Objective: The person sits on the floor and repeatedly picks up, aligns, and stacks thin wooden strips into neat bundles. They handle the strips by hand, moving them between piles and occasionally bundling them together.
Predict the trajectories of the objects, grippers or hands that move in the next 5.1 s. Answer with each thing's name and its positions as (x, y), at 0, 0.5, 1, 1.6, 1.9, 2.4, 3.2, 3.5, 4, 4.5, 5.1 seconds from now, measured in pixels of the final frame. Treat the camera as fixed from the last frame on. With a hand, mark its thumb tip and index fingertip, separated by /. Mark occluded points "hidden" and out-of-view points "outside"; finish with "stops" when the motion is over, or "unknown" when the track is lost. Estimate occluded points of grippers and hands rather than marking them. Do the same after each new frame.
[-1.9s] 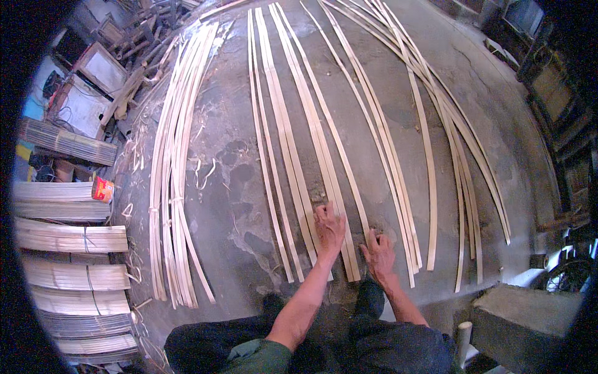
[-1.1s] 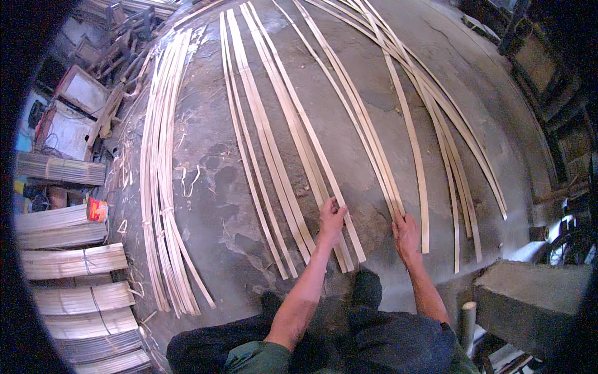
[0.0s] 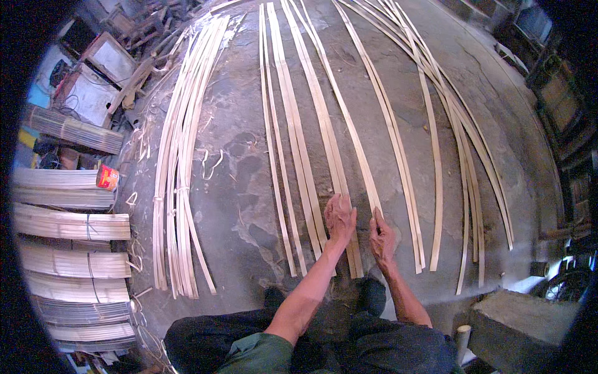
thin wooden strip: (324, 117) (324, 116) (323, 117) (308, 117) (291, 118) (320, 116) (342, 118) (347, 118) (360, 118) (351, 122) (353, 140)
thin wooden strip: (348, 117) (345, 119) (345, 119) (345, 119) (345, 119) (345, 119) (345, 119) (345, 119) (345, 119) (344, 121) (350, 140)
left hand: (353, 210)/(346, 197) (338, 199)/(331, 188) (336, 193)/(331, 188) (332, 180)/(335, 178) (315, 187)/(321, 192) (345, 180)/(348, 175) (352, 215)/(346, 202) (356, 210)/(350, 197) (382, 235)/(384, 211) (376, 244)/(374, 219) (376, 239)/(368, 216)
right hand: (373, 221)/(379, 209) (354, 220)/(357, 208) (347, 222)/(350, 213) (338, 227)/(340, 208) (321, 230)/(322, 213) (352, 228)/(356, 209) (368, 221)/(373, 206) (376, 217)/(381, 203) (389, 212)/(393, 198) (379, 214)/(381, 202) (374, 217)/(375, 204)

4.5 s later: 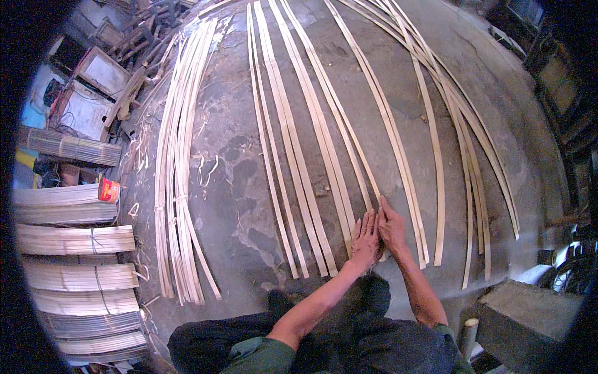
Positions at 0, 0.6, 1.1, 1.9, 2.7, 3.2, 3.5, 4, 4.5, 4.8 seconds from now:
thin wooden strip: (345, 117) (349, 135) (348, 136) (340, 116) stops
thin wooden strip: (337, 117) (343, 135) (344, 137) (333, 117) stops
thin wooden strip: (385, 117) (385, 117) (385, 117) (385, 117) (382, 110) (344, 115) (336, 115) (326, 118) stops
left hand: (380, 240)/(376, 214) (379, 235)/(370, 212) (378, 236)/(368, 213) (388, 247)/(382, 218) (383, 235)/(376, 212) (376, 237)/(379, 215) (364, 225)/(362, 205) (351, 219)/(346, 203) stops
right hand: (381, 210)/(382, 197) (376, 212)/(377, 199) (374, 209)/(373, 194) (407, 208)/(415, 196) (410, 221)/(416, 210) (381, 213)/(386, 202) (367, 213)/(372, 203) (357, 218)/(361, 205) (364, 218)/(367, 206) (365, 219)/(369, 207)

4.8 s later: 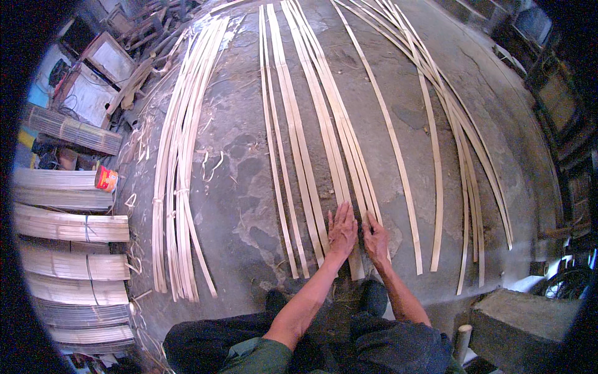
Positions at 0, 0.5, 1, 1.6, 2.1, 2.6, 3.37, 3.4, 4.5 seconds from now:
thin wooden strip: (337, 122) (337, 123) (329, 121) (315, 121) (323, 123) (331, 139) (337, 125) stops
thin wooden strip: (389, 123) (389, 123) (389, 123) (389, 123) (389, 123) (389, 123) (394, 127) (395, 126) (367, 121)
left hand: (353, 222)/(349, 205) (354, 222)/(349, 205) (349, 218)/(346, 203) (334, 198)/(333, 193) (341, 207)/(336, 197) (337, 209)/(328, 190) (360, 214)/(349, 195) (366, 217)/(355, 197) (381, 230)/(375, 208)
right hand: (365, 224)/(370, 212) (364, 224)/(368, 212) (357, 227)/(361, 213) (339, 222)/(346, 205) (344, 234)/(350, 219) (339, 238)/(341, 222) (412, 234)/(418, 223) (413, 234)/(419, 223) (397, 219)/(401, 207)

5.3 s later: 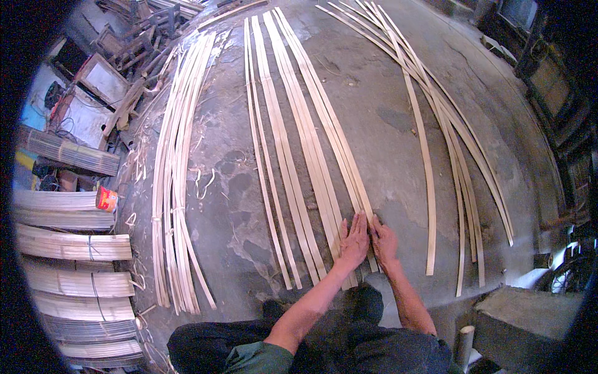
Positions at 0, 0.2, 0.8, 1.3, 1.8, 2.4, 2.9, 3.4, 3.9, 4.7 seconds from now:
thin wooden strip: (332, 133) (332, 133) (332, 133) (332, 133) (332, 133) (332, 133) (332, 145) (334, 145) (332, 133) (332, 133)
thin wooden strip: (326, 133) (326, 133) (326, 133) (326, 133) (318, 133) (320, 133) (326, 144) (328, 145) (327, 134) (327, 134)
thin wooden strip: (339, 131) (339, 130) (340, 131) (336, 128) (333, 132) (333, 132) (339, 144) (339, 145) (337, 133) (337, 133)
left hand: (364, 236)/(362, 213) (365, 235)/(361, 213) (366, 235)/(361, 214) (353, 222)/(346, 203) (343, 224)/(336, 207) (353, 209)/(339, 189) (355, 208)/(342, 188) (351, 199)/(337, 182) (356, 205)/(346, 185) (288, 217)/(277, 214)
right hand: (371, 226)/(374, 216) (371, 227)/(375, 216) (377, 226)/(380, 219) (369, 240)/(373, 236) (351, 234)/(354, 230) (353, 237)/(356, 225) (357, 237)/(361, 225) (359, 243)/(365, 224) (363, 249)/(369, 232) (305, 273)/(304, 263)

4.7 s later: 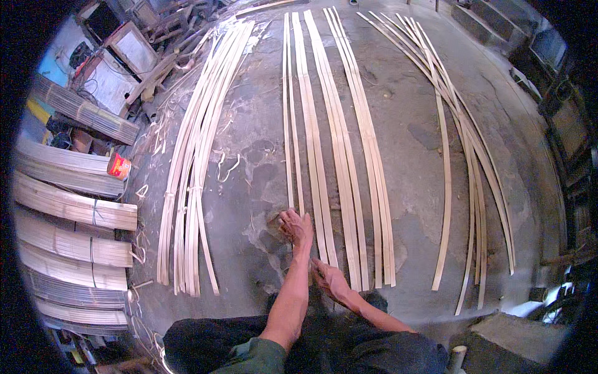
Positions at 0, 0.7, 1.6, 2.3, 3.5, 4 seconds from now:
narrow wooden strip: (296, 140) (310, 141) (336, 145) (349, 141) (361, 147) (360, 149)
left hand: (305, 214)/(295, 210) (325, 199)/(321, 201) (342, 209)/(338, 204) (360, 203)/(353, 197) (372, 212)/(367, 202) (362, 224)/(355, 207)
right hand: (315, 272)/(314, 262) (332, 264)/(337, 246) (344, 273)/(349, 259) (362, 261)/(369, 245) (377, 259)/(380, 249) (374, 260)/(378, 250)

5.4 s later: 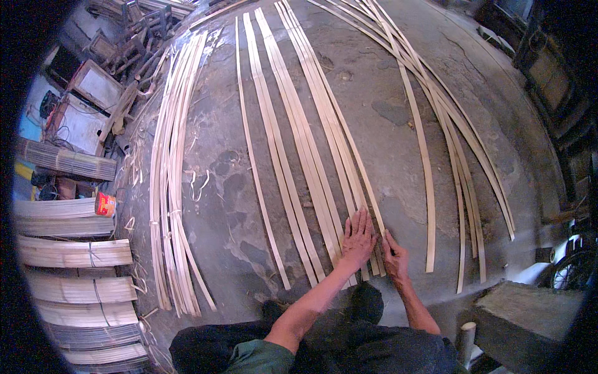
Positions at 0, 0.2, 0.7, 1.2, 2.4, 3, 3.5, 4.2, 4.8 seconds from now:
narrow wooden strip: (347, 131) (345, 132) (352, 144) (358, 158) (342, 170) (333, 132) stops
flat wooden strip: (278, 138) (278, 138) (278, 138) (278, 138) (278, 138) (279, 140) (282, 140) (287, 143) (294, 155)
flat wooden strip: (271, 138) (271, 138) (271, 138) (271, 138) (271, 138) (272, 142) (276, 140) (279, 147) (285, 156)
left hand: (374, 235)/(368, 213) (372, 236)/(366, 214) (370, 233)/(366, 212) (369, 233)/(371, 214) (336, 216)/(328, 201) (301, 214)/(287, 205) (298, 208)/(297, 206) (302, 207)/(302, 212) (310, 213)/(299, 211)
right hand: (384, 242)/(386, 232) (383, 242)/(384, 232) (379, 250)/(380, 235) (380, 250)/(380, 236) (369, 254)/(370, 242) (321, 270)/(319, 245) (322, 257)/(329, 235) (326, 261)/(333, 243) (330, 262)/(331, 243)

